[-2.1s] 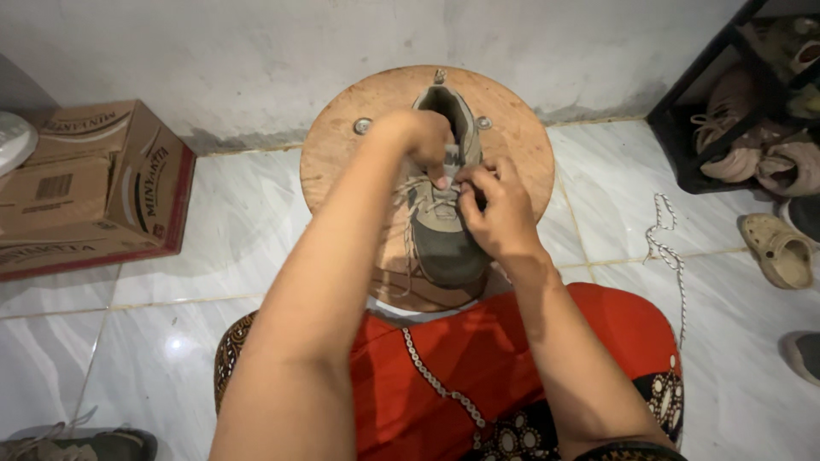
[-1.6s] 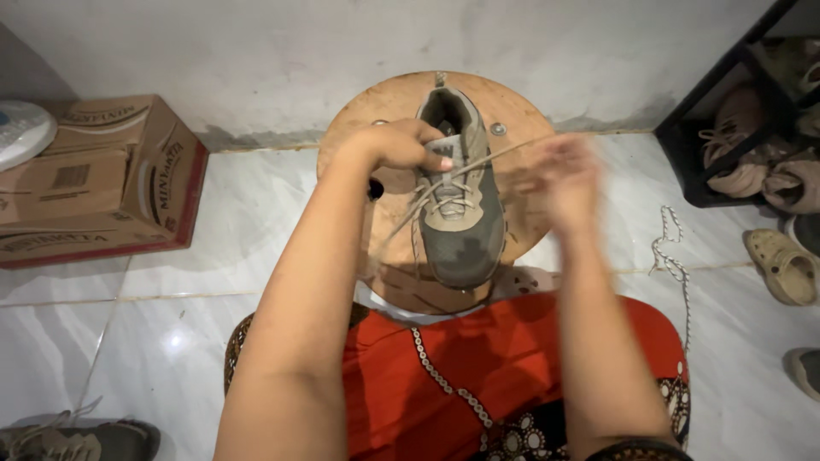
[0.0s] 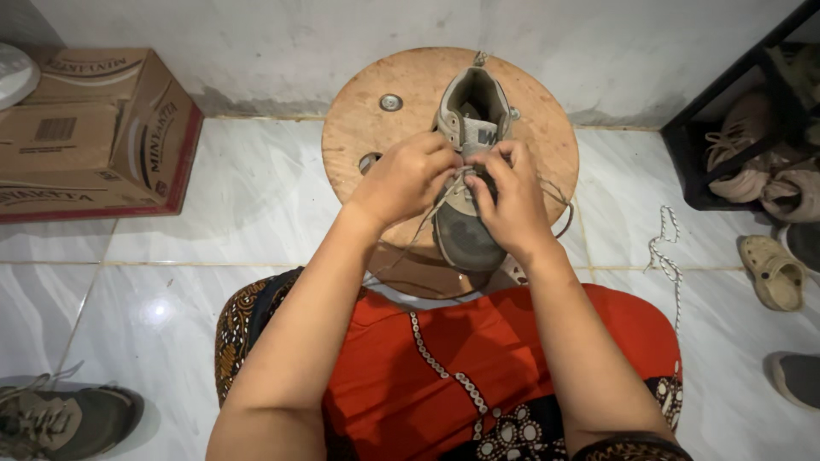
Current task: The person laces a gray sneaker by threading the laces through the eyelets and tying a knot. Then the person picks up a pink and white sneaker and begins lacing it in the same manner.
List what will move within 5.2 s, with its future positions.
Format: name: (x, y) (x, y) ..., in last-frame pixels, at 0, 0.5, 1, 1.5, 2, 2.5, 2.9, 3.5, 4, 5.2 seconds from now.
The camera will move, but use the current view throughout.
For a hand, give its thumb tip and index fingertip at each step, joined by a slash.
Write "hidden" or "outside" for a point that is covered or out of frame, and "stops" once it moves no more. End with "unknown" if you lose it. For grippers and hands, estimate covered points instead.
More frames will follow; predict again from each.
beige shoelace: (461, 179) (460, 182) (452, 181) (444, 175) (446, 177) (444, 176) (453, 172) (478, 172) (469, 176) (473, 175)
left hand: (445, 172)/(450, 166) (440, 174)/(448, 162) (417, 192)/(414, 178) (363, 155)/(350, 154) (282, 158)/(289, 154) (366, 191)/(354, 146) (363, 160)/(372, 152) (464, 141)/(475, 107) (466, 131)/(466, 124) (564, 206)/(579, 178)
right hand: (471, 181)/(474, 165) (472, 183)/(473, 176) (469, 183)/(471, 176) (468, 183)/(470, 177) (473, 182)/(470, 176) (471, 181)/(471, 175) (474, 176)/(474, 169) (531, 157)/(537, 156) (488, 141)/(512, 130) (582, 187)/(583, 171)

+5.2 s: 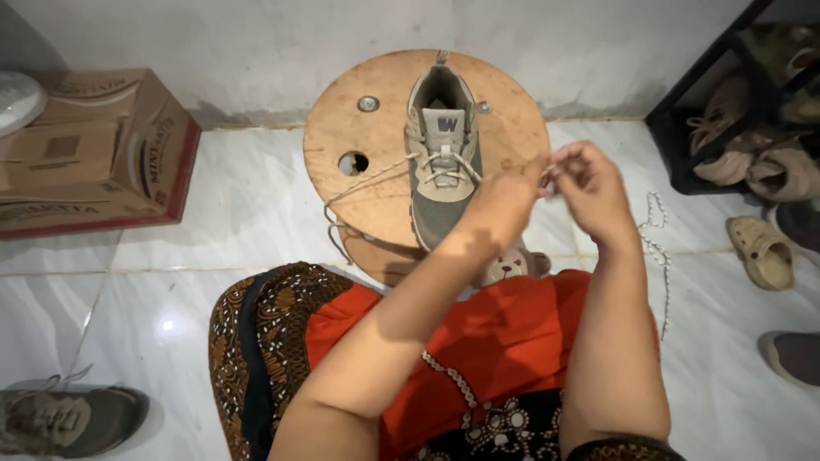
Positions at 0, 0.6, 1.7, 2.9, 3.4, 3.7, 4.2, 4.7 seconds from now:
beige shoelace: (446, 166) (436, 161) (453, 157) (463, 161) (460, 159) (444, 162) (441, 165) (450, 168)
left hand: (532, 190)/(545, 162) (431, 174)/(459, 181) (446, 146)/(450, 138) (455, 152)/(454, 151) (466, 163)/(458, 135) (412, 164)/(410, 134) (395, 163)/(394, 162) (426, 133)/(435, 108)
right hand: (552, 171)/(552, 156) (448, 255)/(440, 256) (467, 152)/(467, 145) (478, 154)/(474, 147) (498, 154)/(500, 141) (715, 152)/(725, 151) (560, 150)/(560, 140) (492, 164)/(502, 154)

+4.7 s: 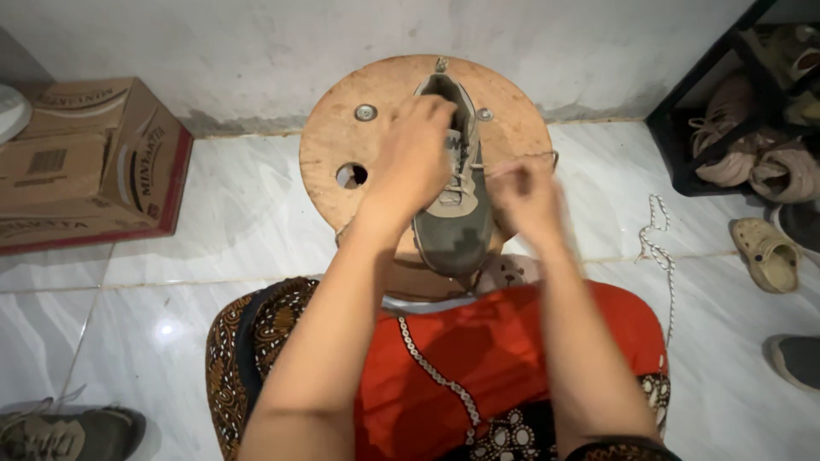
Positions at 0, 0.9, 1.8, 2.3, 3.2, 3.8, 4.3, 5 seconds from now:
gray sneaker: (452, 177) (450, 180) (441, 177) (439, 164) (440, 169) (436, 173) (437, 168) (451, 176)
beige shoelace: (457, 178) (445, 181) (436, 168) (448, 171) (420, 170) (415, 170) (430, 159) (444, 172)
left hand: (434, 145)/(444, 119) (430, 145)/(442, 133) (430, 156)/(405, 132) (431, 147)/(401, 119) (407, 153)/(405, 141) (406, 150)/(411, 140) (191, 188)/(208, 176) (387, 161)/(391, 152)
right hand: (501, 174)/(510, 163) (726, 168)/(718, 166) (450, 138)/(445, 125) (474, 128)/(469, 113) (423, 149)/(422, 137) (422, 148)/(417, 139) (415, 166)/(433, 122) (474, 134)/(483, 105)

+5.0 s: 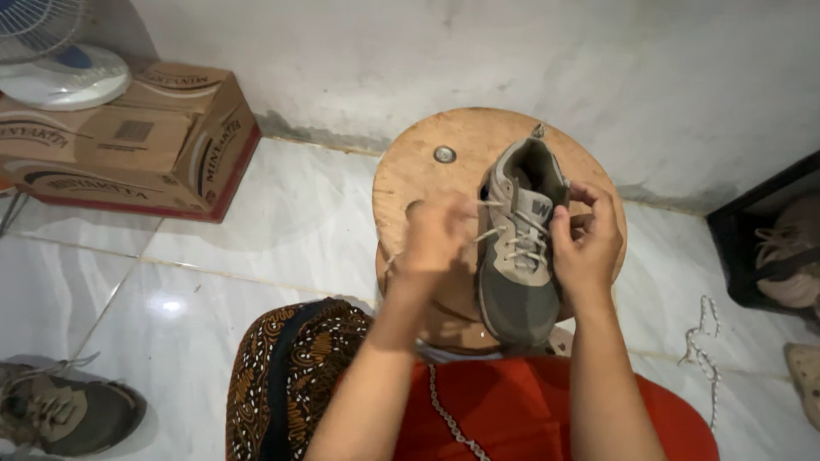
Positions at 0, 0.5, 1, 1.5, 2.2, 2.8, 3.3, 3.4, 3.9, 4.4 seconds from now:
beige shoelace: (518, 236) (492, 223) (511, 239) (525, 215) (528, 220) (551, 219) (552, 216) (554, 218) (542, 227) (501, 227)
left hand: (463, 212)/(469, 204) (477, 250)/(477, 244) (329, 288)/(333, 313) (197, 285)/(222, 318) (514, 220)/(513, 212) (551, 198)/(553, 193) (555, 196)/(553, 194) (553, 198)/(552, 197) (553, 203)/(551, 200) (520, 203)/(519, 170)
right hand: (556, 207)/(572, 182) (517, 244)/(511, 216) (558, 215)/(547, 225) (570, 212)/(564, 214) (576, 193)/(585, 188) (571, 204)/(566, 195) (568, 206)/(563, 196) (567, 206)/(562, 196) (563, 208)/(558, 201) outside

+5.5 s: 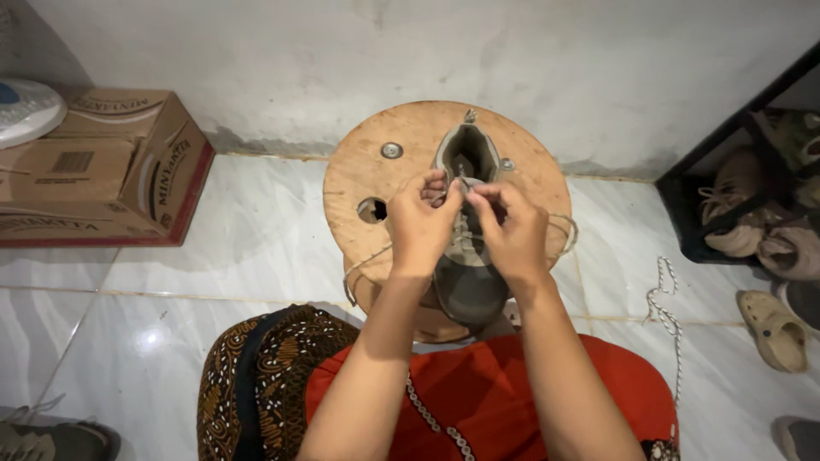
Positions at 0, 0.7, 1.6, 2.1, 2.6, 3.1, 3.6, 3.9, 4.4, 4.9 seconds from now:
beige shoelace: (465, 209) (454, 209) (457, 198) (463, 214) (480, 210) (468, 216) (473, 231) (483, 222) (486, 218) (480, 223)
left hand: (459, 185)/(440, 175) (438, 189)/(438, 177) (277, 179)/(288, 171) (340, 251)/(342, 246) (406, 332)/(412, 322) (459, 207)/(450, 203) (499, 166)/(490, 157) (489, 189)/(494, 183) (489, 199)/(498, 190) (492, 183)/(511, 154)
right hand: (479, 197)/(480, 189) (456, 174)/(465, 161) (447, 211)/(471, 180) (496, 184)/(503, 186) (505, 180)/(511, 193) (501, 190)/(498, 193) (501, 191)/(497, 199) (509, 195)/(504, 196) stops

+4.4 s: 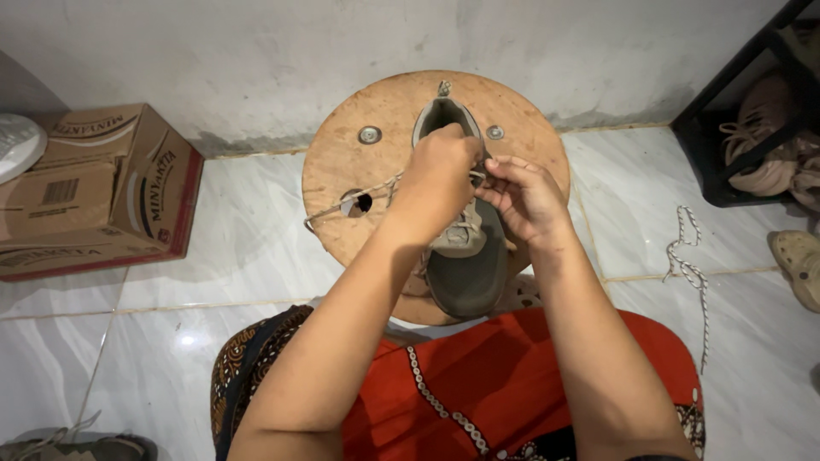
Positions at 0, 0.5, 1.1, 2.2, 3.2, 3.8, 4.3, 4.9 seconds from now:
beige shoelace: (470, 192) (464, 199) (449, 186) (450, 181) (456, 175) (447, 170) (454, 183) (450, 179)
left hand: (468, 172)/(475, 161) (467, 155)/(483, 120) (394, 158)/(399, 139) (374, 175)/(386, 170) (458, 141)/(465, 127) (264, 150)/(246, 162) (430, 171)/(433, 166) (429, 157)/(443, 155)
right hand: (497, 163)/(490, 163) (494, 166)/(488, 167) (647, 151)/(660, 135) (529, 163)/(513, 177) (473, 159)/(475, 146) (487, 149)/(488, 148) (495, 177)/(497, 164) (511, 175)/(508, 179)

